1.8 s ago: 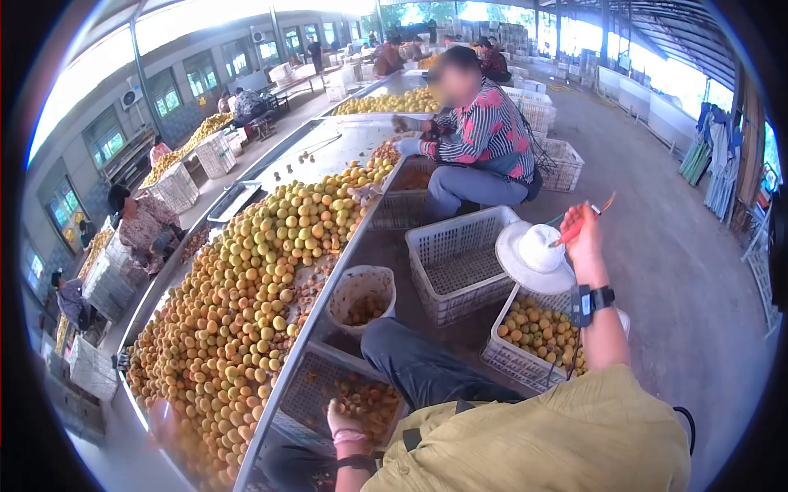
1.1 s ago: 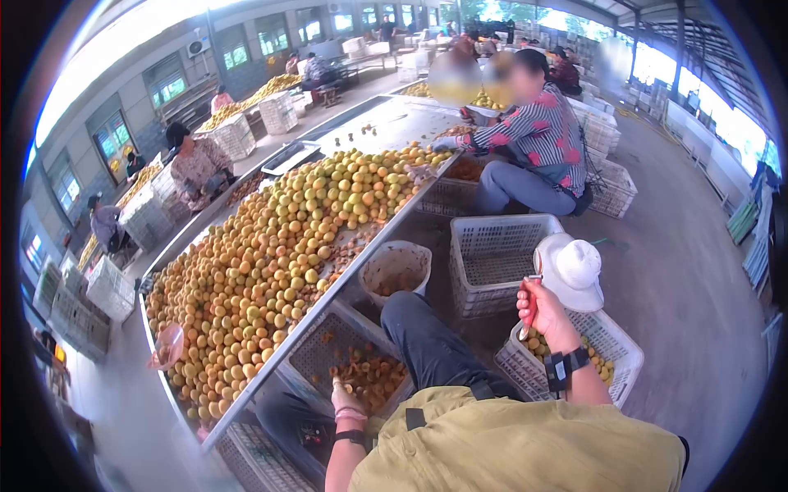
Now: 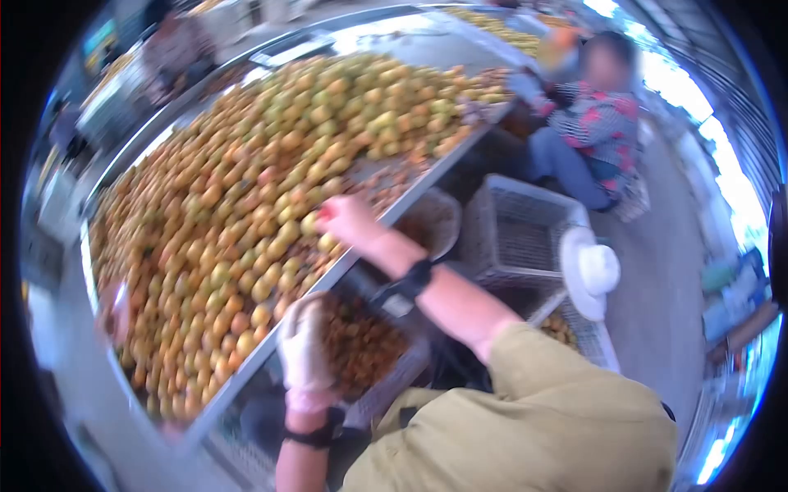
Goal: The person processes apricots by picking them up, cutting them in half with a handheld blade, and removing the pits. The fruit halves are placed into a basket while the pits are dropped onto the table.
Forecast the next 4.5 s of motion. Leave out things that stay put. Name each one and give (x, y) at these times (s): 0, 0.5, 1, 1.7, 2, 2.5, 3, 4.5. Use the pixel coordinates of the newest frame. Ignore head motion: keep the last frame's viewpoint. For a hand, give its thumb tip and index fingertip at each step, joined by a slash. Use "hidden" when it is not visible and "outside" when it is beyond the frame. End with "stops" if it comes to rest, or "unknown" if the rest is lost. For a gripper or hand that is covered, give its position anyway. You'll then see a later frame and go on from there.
red-handled curved knife: (324, 215) (298, 211) (261, 241) (267, 223) (261, 241) (262, 246) (265, 243) (271, 240)
yellow-green apricot: hidden hidden hidden (232, 250) (222, 252) (224, 250) (224, 248) (237, 226)
left hand: (317, 308)/(322, 298) (255, 250)/(264, 243) (236, 243)/(258, 233) (207, 242)/(227, 233) (193, 246)/(217, 236) (195, 241)/(223, 234) (195, 239)/(221, 232) (226, 223)/(243, 211)
right hand: (317, 220)/(322, 218) (302, 230)/(313, 217) (270, 264)/(264, 233) (267, 234)/(279, 244) (258, 251)/(279, 256) (261, 258)/(280, 259) (262, 254)/(279, 254) (262, 249)/(275, 248)

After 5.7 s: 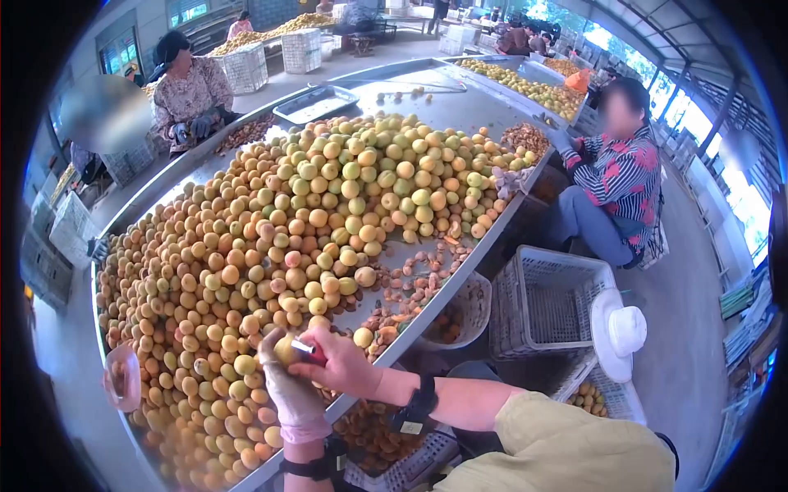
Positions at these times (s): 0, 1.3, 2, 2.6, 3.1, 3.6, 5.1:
red-handled curved knife: (307, 351) (293, 360) (309, 345) (307, 347) (306, 346) (309, 345) (309, 327)
yellow-green apricot: (289, 349) (249, 362) (279, 337) (291, 340) (295, 338) (255, 340) hidden
left hand: (267, 344)/(287, 328) (210, 347)/(244, 348) (279, 336)/(280, 328) (282, 336)/(296, 326) (291, 338)/(305, 325) (250, 339)/(266, 327) (292, 338)/(300, 342)
right hand: (293, 368)/(304, 339) (292, 373)/(310, 369) (306, 357)/(320, 355) (310, 362)/(321, 359) (312, 358)/(324, 350) (303, 359)/(316, 352) (303, 333)/(304, 347)

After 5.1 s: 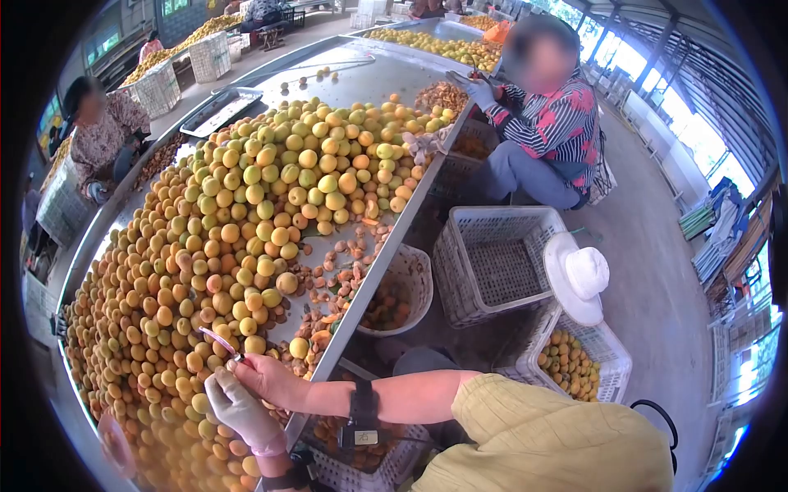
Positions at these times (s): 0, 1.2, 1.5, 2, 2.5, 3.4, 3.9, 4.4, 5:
red-handled curved knife: (236, 355) (236, 372) (234, 340) (230, 370) (230, 368) (230, 357) (227, 369) (228, 376) (232, 361)
left hand: (221, 372)/(232, 373) (223, 375)/(229, 364) (193, 384)/(217, 378) (184, 385)/(217, 375) (188, 381)/(221, 368) (209, 372)/(233, 361) (206, 374)/(216, 367) (202, 384)/(215, 379) (208, 373)/(220, 385)
right hand: (230, 365)/(239, 376) (225, 388)/(249, 372) (230, 342)/(239, 359) (225, 397)/(229, 371) (224, 393)/(229, 370) (228, 389)/(231, 360) (219, 392)/(230, 373) (222, 390)/(234, 380) (225, 367)/(228, 378)

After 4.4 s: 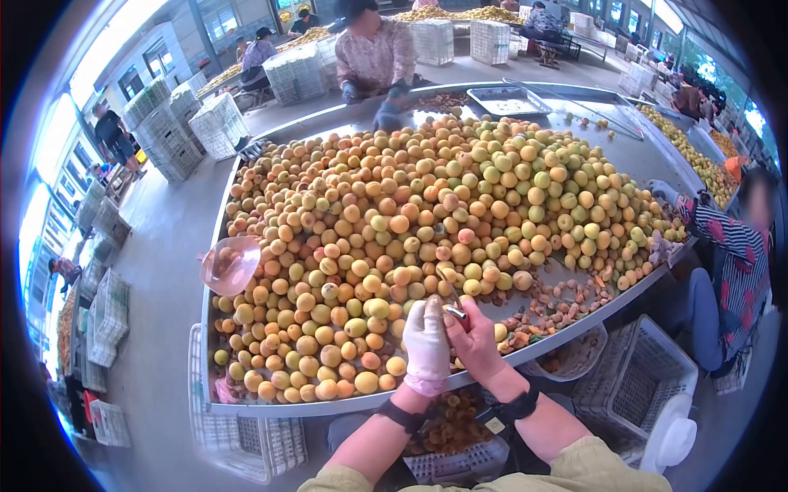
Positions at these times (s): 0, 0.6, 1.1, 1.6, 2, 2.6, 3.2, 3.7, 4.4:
red-handled curved knife: (456, 312) (462, 304) (463, 303) (510, 277) (487, 292) (462, 319) (454, 322) (502, 290) (517, 290)
yellow-green apricot: (445, 322) (445, 321) (445, 320) (429, 312) (433, 314) (439, 316) (437, 316) (456, 326) (457, 330)
left hand: (431, 302)/(441, 306) (447, 299)/(447, 314) (421, 292)/(433, 303) (419, 291)/(435, 295) (438, 299)/(452, 297) (449, 306)/(459, 304) (424, 289)/(445, 300) (455, 312)/(459, 302) (453, 304)/(462, 301)
right hand: (444, 319)/(452, 318) (455, 304)/(443, 313) (463, 300)/(451, 327) (489, 290)/(489, 282) (470, 301)/(472, 292) (460, 329)/(454, 312) (448, 323)/(452, 312) (494, 291)/(502, 278) (508, 287)/(511, 295)

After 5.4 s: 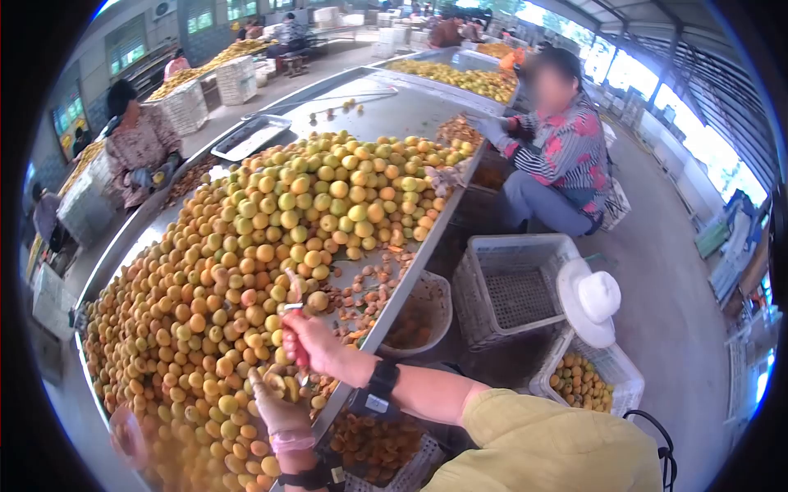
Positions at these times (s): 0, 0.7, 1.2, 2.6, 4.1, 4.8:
red-handled curved knife: (294, 322) (304, 312) (304, 320) (287, 326) (284, 327) (264, 357)
yellow-green apricot: (281, 385) (288, 380) (292, 383) hidden (311, 390) (255, 370)
left hand: (296, 388)/(255, 363) (313, 387)/(267, 370) (255, 373)/(292, 364) (290, 365)/(304, 363) (288, 368)/(304, 365) (237, 379)/(247, 361)
right hand: (284, 311)/(285, 325) (293, 305)/(292, 321) (297, 294)/(300, 315) (269, 332)/(280, 342) (269, 322)/(287, 346) (254, 376)/(269, 370)

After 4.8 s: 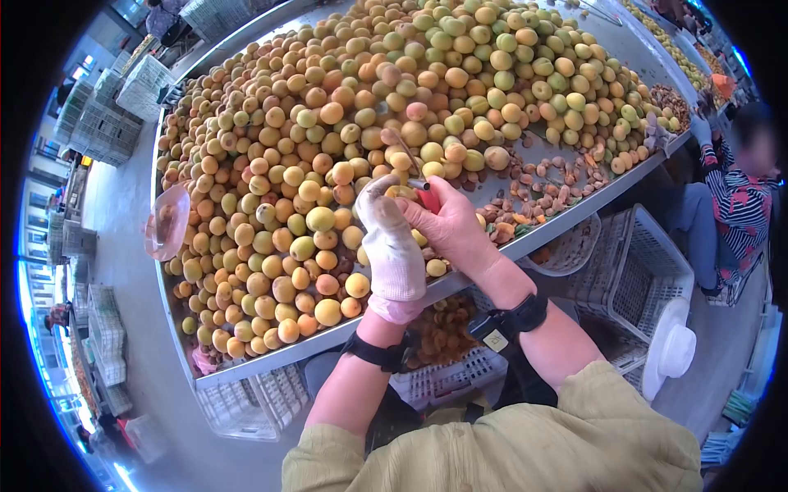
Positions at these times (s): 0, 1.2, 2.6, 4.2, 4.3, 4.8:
red-handled curved knife: (421, 187) (421, 194) (568, 159) hidden hidden (483, 204)
yellow-green apricot: (400, 197) hidden (374, 220) hidden hidden hidden
left hand: (376, 197)/(392, 181) (407, 199)/(426, 195) (386, 225)/(381, 192) (433, 249)/(446, 241) (431, 245)/(445, 238) (426, 219)/(439, 214)
right hand: (396, 204)/(413, 205) (425, 207)/(441, 200) (544, 158)/(544, 166) (477, 433)/(488, 403) (314, 444)/(319, 415) (456, 218)/(457, 226)

